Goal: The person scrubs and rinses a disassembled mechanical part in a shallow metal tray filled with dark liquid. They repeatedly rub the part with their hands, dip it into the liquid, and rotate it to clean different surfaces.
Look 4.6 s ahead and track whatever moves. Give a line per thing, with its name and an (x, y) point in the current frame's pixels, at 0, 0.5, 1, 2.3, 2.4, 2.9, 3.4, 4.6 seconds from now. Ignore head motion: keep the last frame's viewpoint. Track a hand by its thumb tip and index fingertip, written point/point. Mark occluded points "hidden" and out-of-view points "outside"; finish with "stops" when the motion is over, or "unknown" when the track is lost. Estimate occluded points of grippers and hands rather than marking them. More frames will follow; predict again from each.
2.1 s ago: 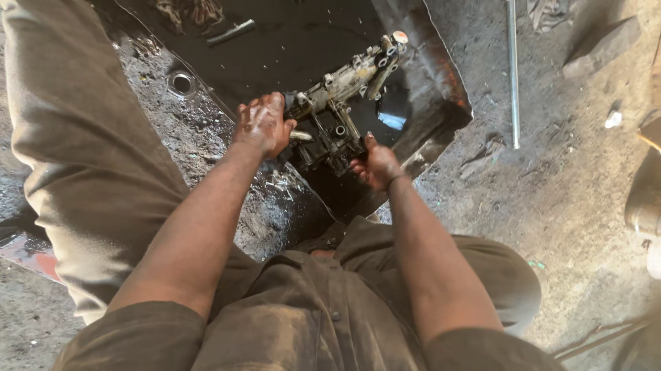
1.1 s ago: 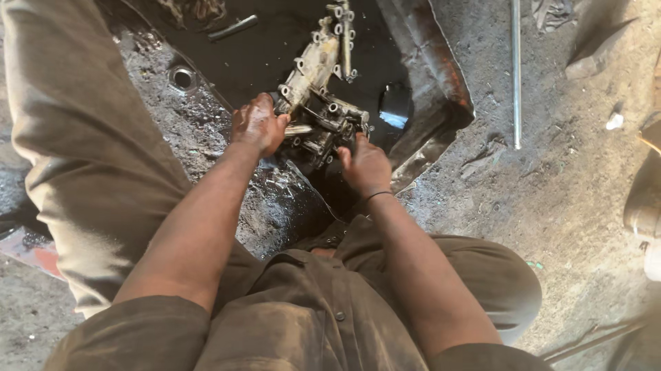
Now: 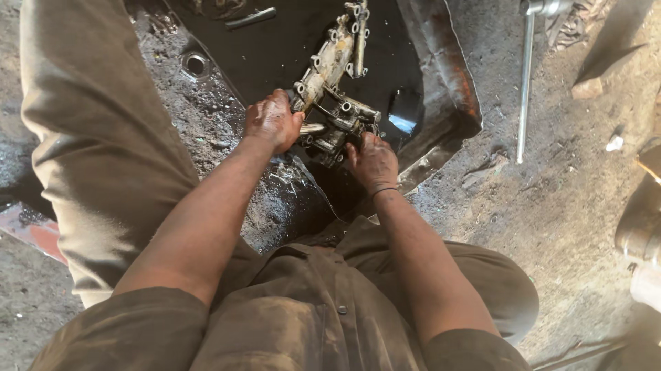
right hand: (349, 144)/(367, 134) (352, 143)/(366, 136) (352, 139)/(367, 139) (357, 129)/(368, 137) (355, 139)/(370, 139) (358, 139)/(372, 141) (345, 150)/(364, 145) (352, 141)/(365, 139)

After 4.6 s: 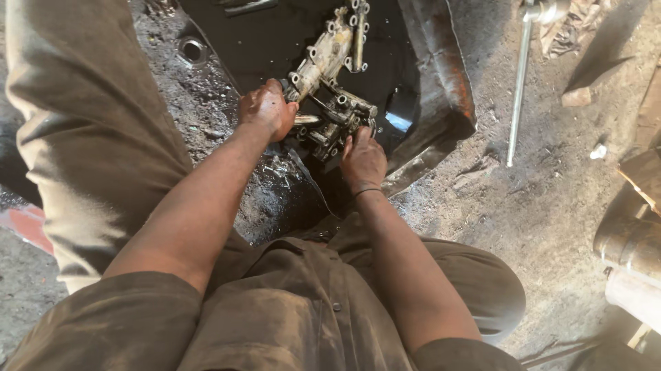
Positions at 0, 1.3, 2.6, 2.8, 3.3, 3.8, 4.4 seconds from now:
metal engine housing: (326, 93) (356, 42) (323, 67) (339, 55) (322, 89) (329, 95) (332, 99)
left hand: (295, 105)/(273, 97) (350, 34)/outside outside outside (354, 15)/outside (355, 16)/outside (358, 13)/(347, 4)
right hand: (349, 137)/(361, 136) (360, 124)/(357, 124) (356, 92)/(359, 101) (379, 66)/(377, 80) (362, 108)/(365, 115) (366, 111)/(369, 113) (375, 98)/(378, 106)

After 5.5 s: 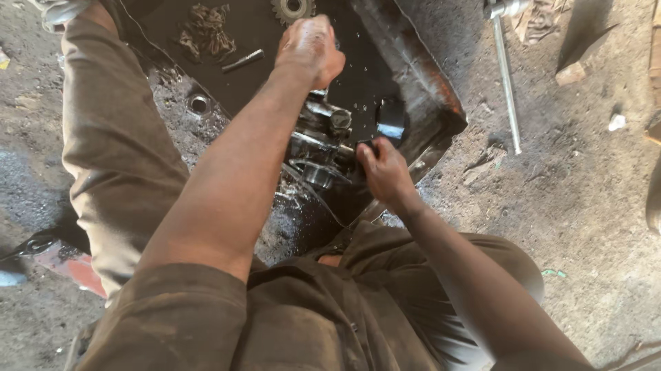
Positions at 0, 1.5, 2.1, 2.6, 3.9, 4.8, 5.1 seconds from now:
metal engine housing: (320, 132) (308, 123) (306, 123) (301, 121) (313, 127) (315, 125) (306, 121)
small dark scrubbing pad: (366, 147) (338, 140) (346, 143) (353, 144) hidden (357, 173) (359, 174)
left hand: (332, 58)/(328, 40) (301, 50)/(293, 39) (306, 53)/(301, 48) (301, 52)/(289, 40) (317, 71)/(313, 62) (327, 45)/(319, 38) (309, 49)/(295, 30)
right hand: (359, 143)/(362, 151) (330, 144)/(343, 133) (329, 145)/(340, 132) (334, 151)/(346, 132) (339, 169)/(325, 157) (365, 177)/(349, 162) (360, 177)/(348, 162)

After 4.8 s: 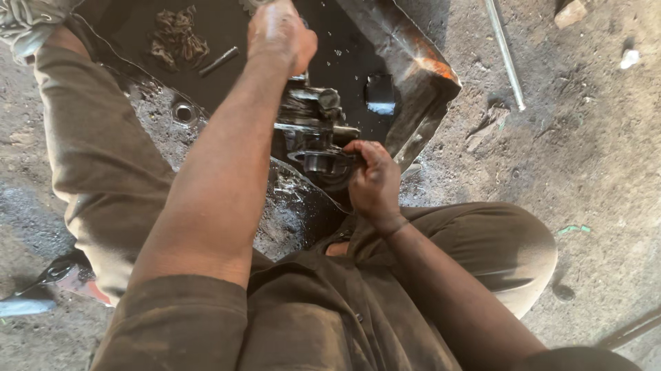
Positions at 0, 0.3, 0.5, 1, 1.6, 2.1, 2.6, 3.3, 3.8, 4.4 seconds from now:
metal engine housing: (308, 118) (299, 116) (294, 116) (290, 111) (285, 113) (281, 113) (277, 116) (283, 118) (305, 118) (308, 122)
left hand: (306, 35)/(297, 29) (289, 43)/(273, 25) (290, 42)/(273, 27) (281, 39)/(262, 25) (277, 42)/(257, 26) (271, 41)/(253, 28) (274, 41)/(257, 24) (281, 43)/(264, 28) (304, 41)/(293, 27) (292, 63)/(291, 47)
right hand: (363, 162)/(344, 150) (358, 163)/(343, 151) (348, 163)/(332, 154) (359, 160)/(344, 148) (353, 160)/(343, 147) (346, 160)/(340, 148) (358, 167)/(344, 156) (360, 166)/(351, 153) (345, 152)/(335, 143) (343, 146)/(333, 143)

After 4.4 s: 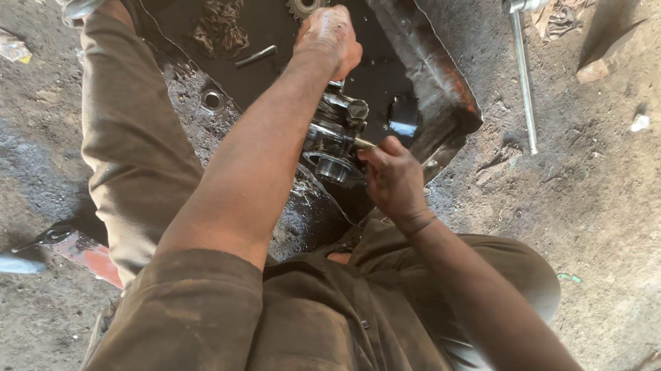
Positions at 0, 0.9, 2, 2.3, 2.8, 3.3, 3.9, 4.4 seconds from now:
left hand: (332, 65)/(334, 49) (332, 74)/(335, 59) (332, 76)/(333, 64) (335, 73)/(334, 52) (332, 62)/(329, 53) (329, 66)/(326, 53) (327, 72)/(325, 53) (324, 78)/(323, 55)
right hand: (373, 154)/(363, 149) (367, 160)/(361, 163) (368, 159)/(358, 161) (375, 160)/(363, 162) (370, 155)/(362, 154) (379, 153)/(373, 154) (376, 130)/(380, 124) (369, 127)/(362, 125)

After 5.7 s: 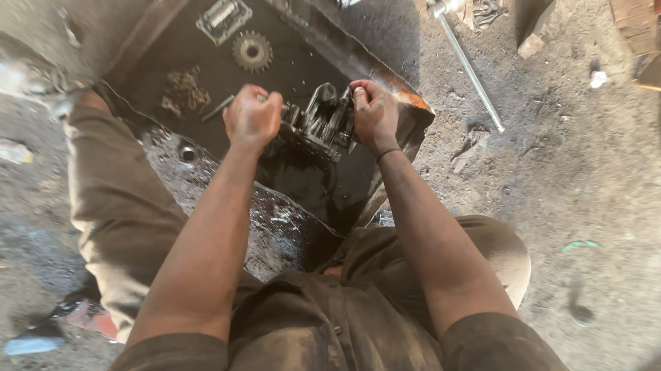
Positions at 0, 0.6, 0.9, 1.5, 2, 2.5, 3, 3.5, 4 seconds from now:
metal engine housing: (318, 122) (317, 135) (279, 137) (306, 145) (309, 150) (308, 146) (317, 152) (315, 157) (323, 166)
left hand: (276, 97)/(264, 97) (269, 126)/(267, 133) (218, 131)/(222, 136) (257, 102)/(242, 110) (342, 111)/(310, 101) (327, 100)/(312, 102) (332, 111)/(324, 113) (331, 117)/(322, 117) (340, 138)/(331, 128)
right hand: (361, 89)/(355, 88) (356, 96)/(352, 92) (318, 93)/(314, 80) (337, 128)/(335, 113) (344, 121)/(341, 107) (338, 163)/(340, 121) (357, 161)/(349, 114) (349, 139)/(342, 107) (380, 118)/(373, 110)

